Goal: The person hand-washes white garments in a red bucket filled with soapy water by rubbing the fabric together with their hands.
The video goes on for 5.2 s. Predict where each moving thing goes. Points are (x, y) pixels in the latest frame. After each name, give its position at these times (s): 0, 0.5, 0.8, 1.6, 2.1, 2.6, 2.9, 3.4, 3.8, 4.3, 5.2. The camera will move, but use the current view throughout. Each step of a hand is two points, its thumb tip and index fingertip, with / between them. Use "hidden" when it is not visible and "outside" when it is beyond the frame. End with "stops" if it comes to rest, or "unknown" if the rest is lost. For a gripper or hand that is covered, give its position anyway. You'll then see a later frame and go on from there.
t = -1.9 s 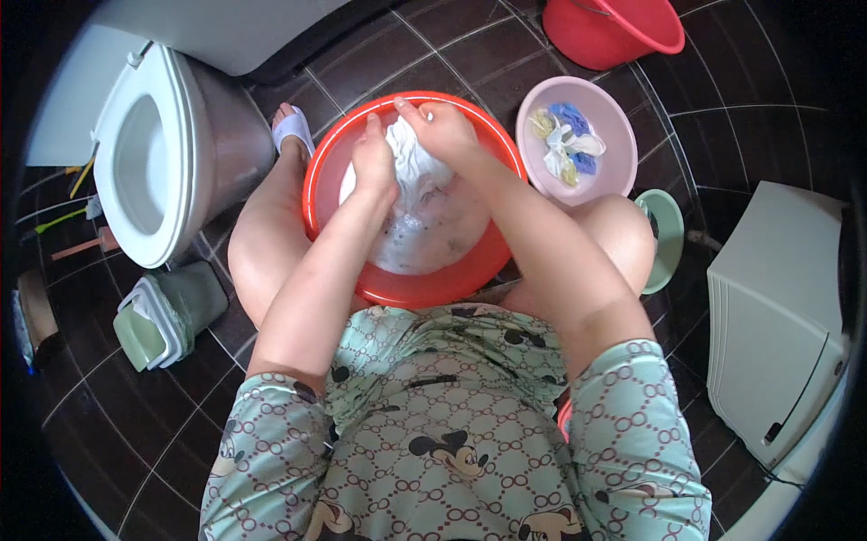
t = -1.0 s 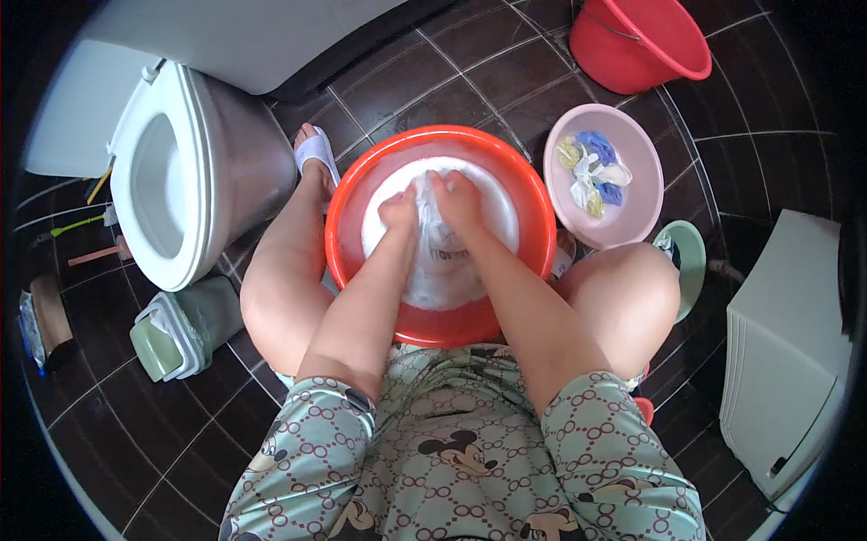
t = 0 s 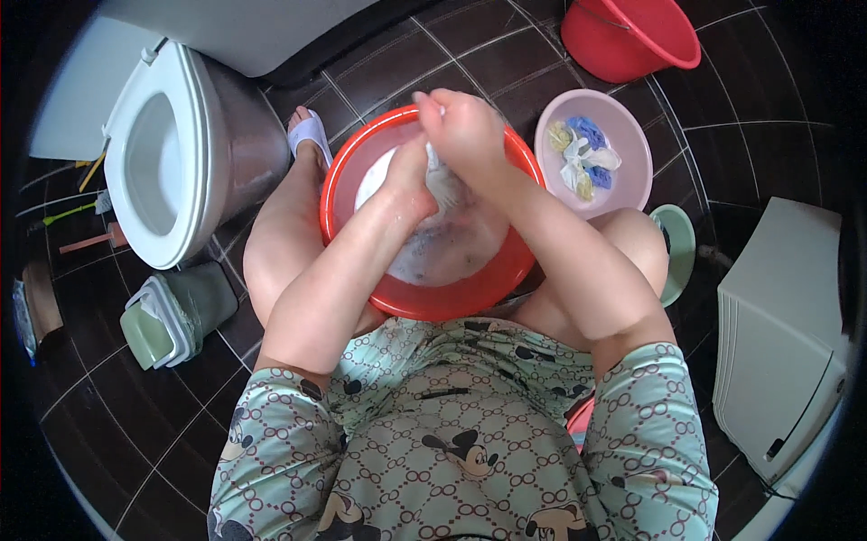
white garment: (443, 187) (452, 164) (430, 156) (449, 189) (445, 209) (434, 159) (420, 149) (434, 192) (439, 174) (440, 203) (441, 169)
left hand: (434, 124)/(453, 129) (448, 96)/(449, 108) (384, 76)/(406, 93) (417, 124)/(443, 121) (422, 133)/(448, 133) (400, 94)/(409, 113) (350, 81)/(369, 99) (406, 118)/(433, 123) (412, 130)/(431, 133) (415, 123)/(439, 127) (402, 122)/(424, 129)
right hand: (414, 109)/(431, 127) (432, 63)/(434, 101) (421, 116)/(417, 117) (420, 133)/(440, 143) (410, 124)/(433, 138) (450, 89)/(448, 122) (459, 104)/(451, 118) (408, 126)/(424, 140) (403, 132)/(412, 141) (403, 135)/(422, 155) (406, 121)/(416, 138)

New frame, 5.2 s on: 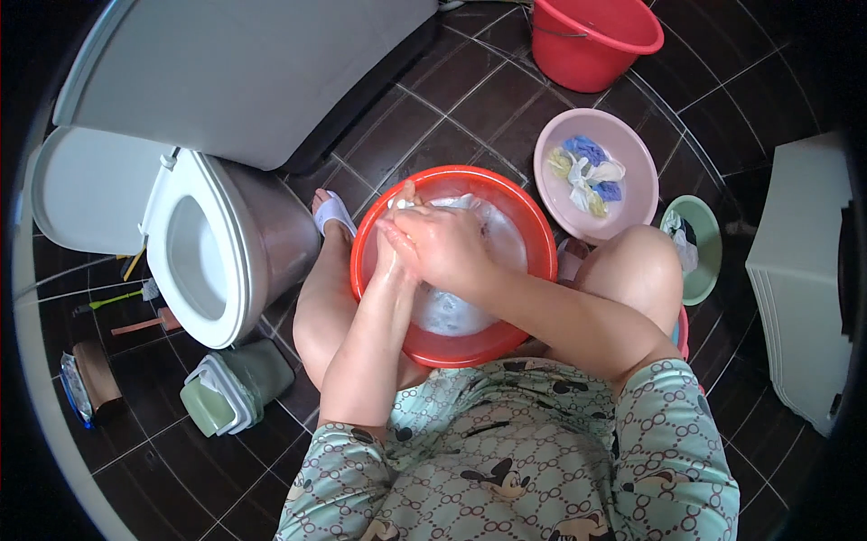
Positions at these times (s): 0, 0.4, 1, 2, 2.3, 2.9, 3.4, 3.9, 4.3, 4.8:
white garment: (447, 233) (445, 254) (433, 225) (453, 225) (453, 225) (454, 225) (455, 232) (438, 216) (418, 219) (457, 223)
left hand: (406, 196)/(427, 199) (410, 194)/(440, 193) (407, 192)/(388, 197) (400, 202)/(426, 196) (403, 211)/(429, 203) (397, 204)/(426, 196) (405, 203)/(432, 198) (390, 170)/(415, 173) (367, 173)/(380, 174) (387, 179)/(404, 202)
right hand: (403, 200)/(417, 211) (421, 180)/(433, 194) (451, 179)/(445, 183) (402, 210)/(421, 220) (397, 219)/(416, 228) (396, 223)/(418, 230) (405, 217)/(424, 228) (440, 140)/(441, 169) (444, 194)/(442, 193) (377, 247)/(405, 239)

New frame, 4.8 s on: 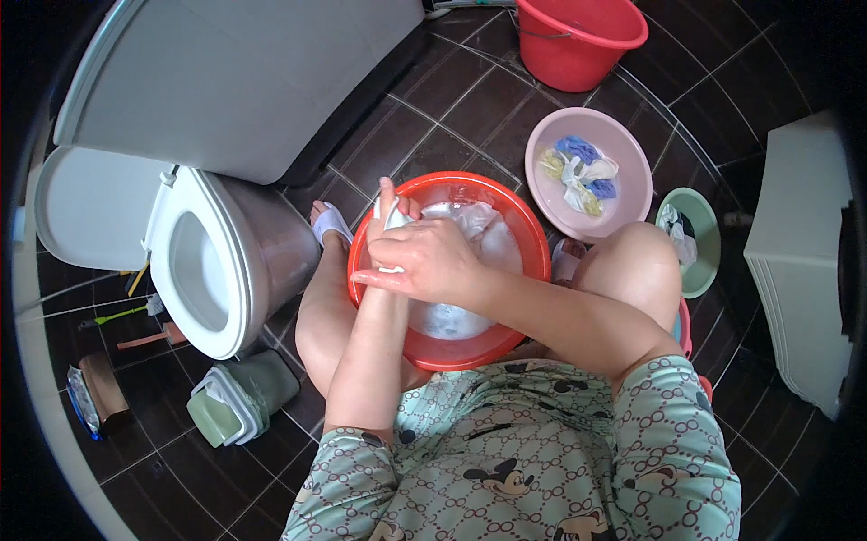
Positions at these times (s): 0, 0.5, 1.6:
white garment: (440, 230) (435, 244) (396, 233)
left hand: (370, 192)/(388, 213) (385, 192)/(423, 193) (324, 198)/(335, 192)
right hand: (361, 259)/(388, 250) (399, 181)/(424, 193) (426, 195)/(424, 196)

